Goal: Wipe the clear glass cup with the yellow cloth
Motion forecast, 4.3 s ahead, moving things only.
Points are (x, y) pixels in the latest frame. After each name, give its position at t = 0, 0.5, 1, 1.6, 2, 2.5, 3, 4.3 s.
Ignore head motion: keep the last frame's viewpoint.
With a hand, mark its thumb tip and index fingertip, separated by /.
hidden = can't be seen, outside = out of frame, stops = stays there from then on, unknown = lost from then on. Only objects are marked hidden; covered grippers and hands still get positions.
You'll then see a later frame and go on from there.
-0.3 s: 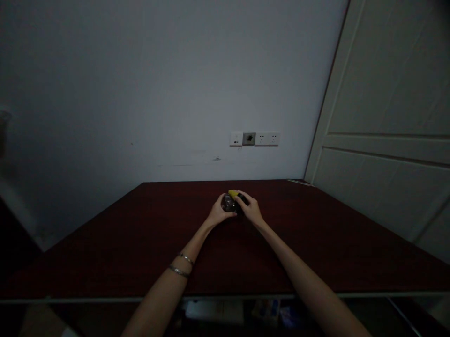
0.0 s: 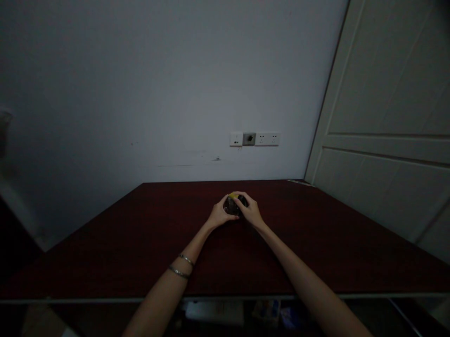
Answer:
left hand: (238, 218)/(232, 196) (241, 224)/(237, 198) (240, 216)/(235, 200) (238, 214)/(234, 200) (235, 213)/(234, 203) (237, 214)/(234, 204) (239, 211)/(234, 203) (240, 211)/(237, 200)
right hand: (236, 200)/(233, 195) (238, 198)/(235, 197) (235, 200)/(231, 196) (234, 200)/(231, 197) (230, 206)/(226, 204) (233, 203)/(229, 201) (239, 196)/(236, 193) (247, 191)/(246, 190)

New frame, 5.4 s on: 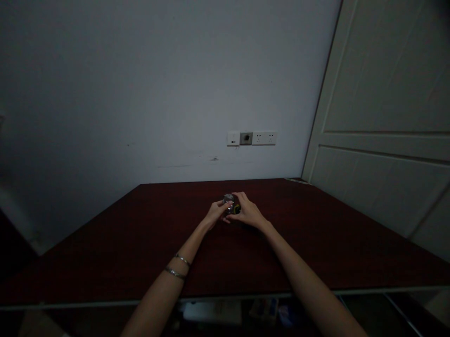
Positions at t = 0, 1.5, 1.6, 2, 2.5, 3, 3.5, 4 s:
yellow and grey cloth: (237, 210) (248, 219) (248, 216) (244, 200) (232, 199) (233, 203) (239, 200) (241, 200)
left hand: (232, 203)/(232, 205) (234, 212)/(227, 195) (235, 212)/(226, 194) (242, 222)/(234, 200) (237, 214)/(227, 195) (238, 216)/(232, 197) (240, 217)/(235, 199) (242, 221)/(236, 200)
right hand: (229, 217)/(231, 194) (234, 204)/(237, 194) (238, 198)/(243, 191) (239, 193)/(241, 192) (231, 202)/(228, 195) (230, 204)/(230, 203) (235, 197)/(234, 196) (236, 196)/(235, 196)

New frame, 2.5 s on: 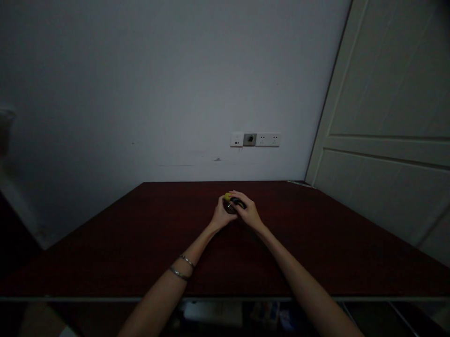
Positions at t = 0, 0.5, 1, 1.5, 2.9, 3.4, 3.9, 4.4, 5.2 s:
yellow and grey cloth: (235, 200) (236, 204) (242, 201) (243, 202) (238, 203) (242, 203) (242, 202) (244, 200) (242, 211)
left hand: (239, 215)/(229, 196) (240, 218)/(234, 198) (242, 219)/(238, 200) (244, 222)/(238, 201) (240, 209)/(236, 204) (243, 217)/(238, 210) (243, 214)/(237, 205) (244, 212)/(237, 203) (238, 205)/(235, 207)
right hand: (234, 203)/(230, 196) (232, 205)/(232, 204) (238, 199)/(236, 197) (239, 197)/(238, 197) (235, 202)/(233, 199) (236, 201)/(234, 200) (240, 196)/(238, 195) (244, 194)/(241, 192) (233, 220)/(234, 194)

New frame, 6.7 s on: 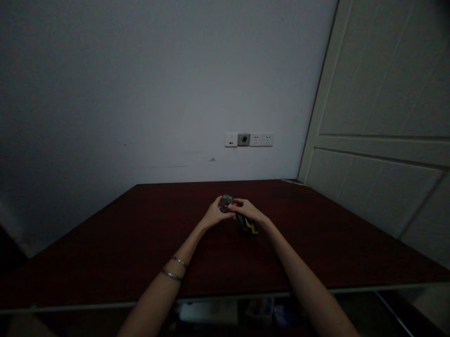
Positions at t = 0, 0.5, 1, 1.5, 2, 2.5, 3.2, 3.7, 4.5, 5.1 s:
clear glass cup: (226, 203) (228, 204) (229, 205) (223, 203) (230, 207) (232, 210) (226, 204) (222, 206) (222, 200) (225, 203)
yellow and grey cloth: (247, 223) (244, 204) (237, 198) (229, 200) (236, 201) (238, 201) (229, 200) (224, 202) (230, 202) (233, 197)
left hand: (234, 215)/(229, 198) (235, 217)/(226, 196) (237, 218)/(229, 196) (234, 214)/(223, 196) (238, 220)/(228, 199) (236, 222)/(231, 200) (237, 216)/(229, 198) (229, 203)/(224, 198) (232, 206)/(225, 197) (236, 209)/(227, 198)
right hand: (230, 207)/(228, 203) (241, 194)/(245, 188) (235, 194)/(234, 192) (227, 202)/(224, 197) (233, 197)/(230, 196) (234, 196)/(232, 198) (223, 200)/(220, 198) (220, 207)/(215, 201) (228, 203)/(224, 199) (227, 209)/(221, 204)

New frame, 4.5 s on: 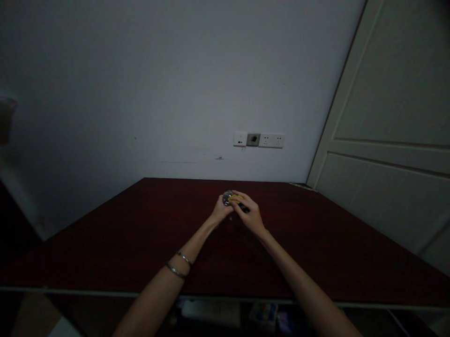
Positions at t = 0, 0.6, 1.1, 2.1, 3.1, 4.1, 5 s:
yellow and grey cloth: (238, 202) (242, 198) (240, 197) (242, 216) (246, 218) stops
right hand: (236, 203)/(231, 199) (234, 209)/(228, 204) (229, 209)/(223, 205) (238, 213)/(235, 209) (237, 214)/(240, 195) (246, 201)/(247, 195) (244, 221)/(242, 206)

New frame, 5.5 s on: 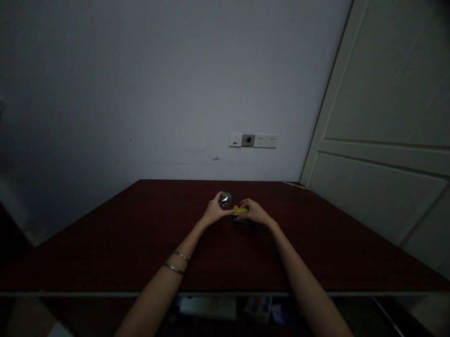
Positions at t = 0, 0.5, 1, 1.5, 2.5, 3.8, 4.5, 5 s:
clear glass cup: (226, 200) (228, 202) (228, 204) (232, 207) hidden (229, 203) stops
yellow and grey cloth: (240, 213) (244, 199) (236, 198) (237, 199) (230, 193) (235, 195) (233, 198) (229, 196)
right hand: (239, 218)/(240, 210) (241, 200)/(244, 192) (232, 203)/(231, 189) (234, 200)/(232, 192) (227, 192)/(224, 189) (234, 193)/(232, 189) (231, 197)/(229, 193) (227, 194)/(224, 191)

